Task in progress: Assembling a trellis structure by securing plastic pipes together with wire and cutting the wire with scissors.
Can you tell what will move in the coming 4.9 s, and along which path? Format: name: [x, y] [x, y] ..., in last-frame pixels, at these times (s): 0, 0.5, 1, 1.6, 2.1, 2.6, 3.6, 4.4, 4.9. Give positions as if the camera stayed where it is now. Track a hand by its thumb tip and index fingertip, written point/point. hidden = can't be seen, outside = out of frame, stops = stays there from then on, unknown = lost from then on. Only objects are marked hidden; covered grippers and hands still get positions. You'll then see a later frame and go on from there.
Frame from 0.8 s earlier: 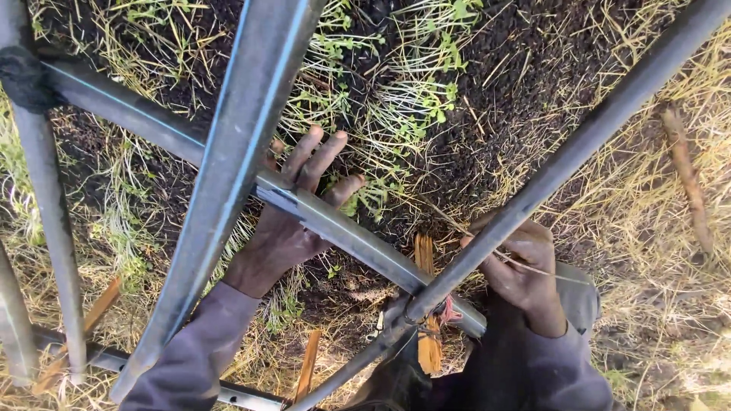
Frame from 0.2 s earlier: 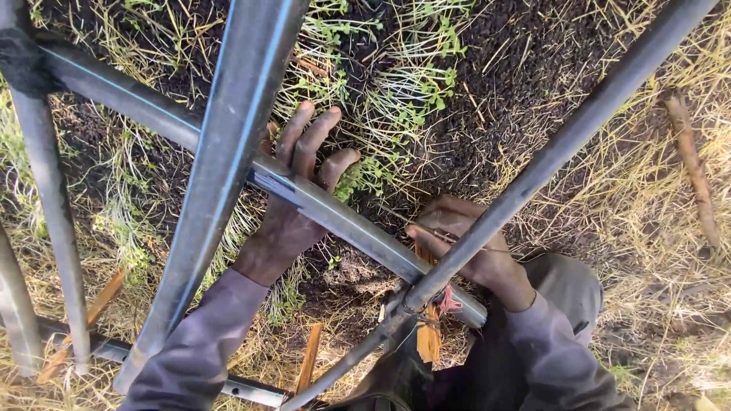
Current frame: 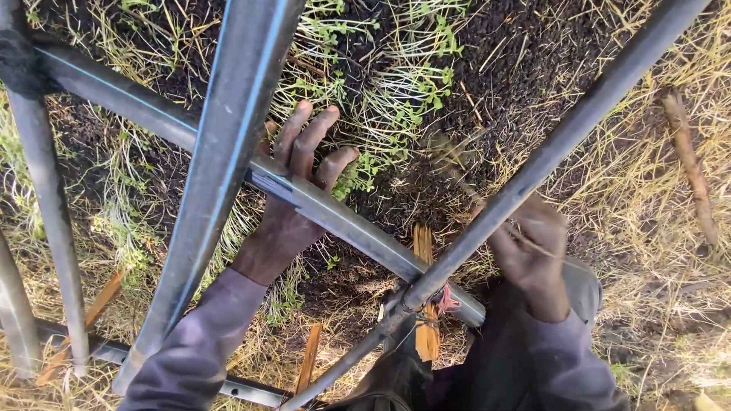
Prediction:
thin wooden stick: [493, 215] [457, 224] [435, 215] [450, 243] [448, 244] [452, 236] [447, 202] [453, 207] [442, 212]
left hand: [353, 154]/[353, 150] [346, 147]/[353, 138] [342, 148]/[346, 134] [368, 158]/[356, 122] [364, 138]/[338, 119] [366, 139]/[344, 116] [358, 186]/[356, 164] [379, 194]/[376, 151] [375, 191]/[360, 131]
right hand: [477, 221]/[475, 224] [435, 228]/[429, 218] [420, 223]/[419, 219] [429, 248]/[429, 245] [430, 251]/[425, 232] [425, 233]/[435, 245] [424, 203]/[424, 199] [429, 189]/[426, 188] [410, 200]/[425, 211]

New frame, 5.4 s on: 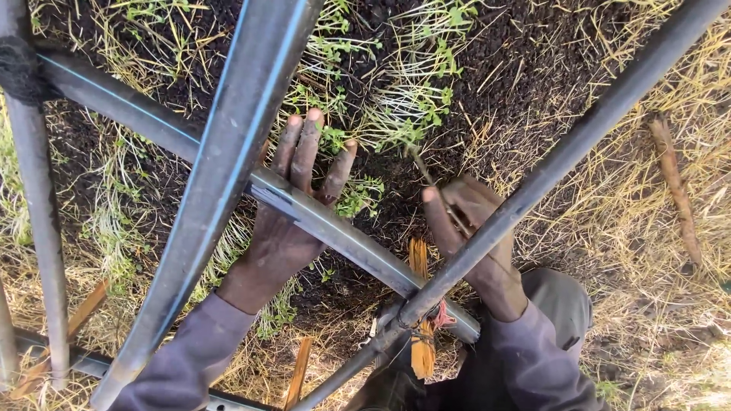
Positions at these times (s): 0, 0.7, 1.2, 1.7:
thin wooden stick: [452, 213] [469, 205] [440, 235] [481, 224]
left hand: [345, 183]/[350, 145] [353, 190]/[356, 158] [377, 181]/[373, 135] [375, 181]/[363, 129]
right hand: [426, 200]/[444, 228] [446, 199]/[478, 213] [405, 219]/[427, 238] [465, 224]/[465, 234]

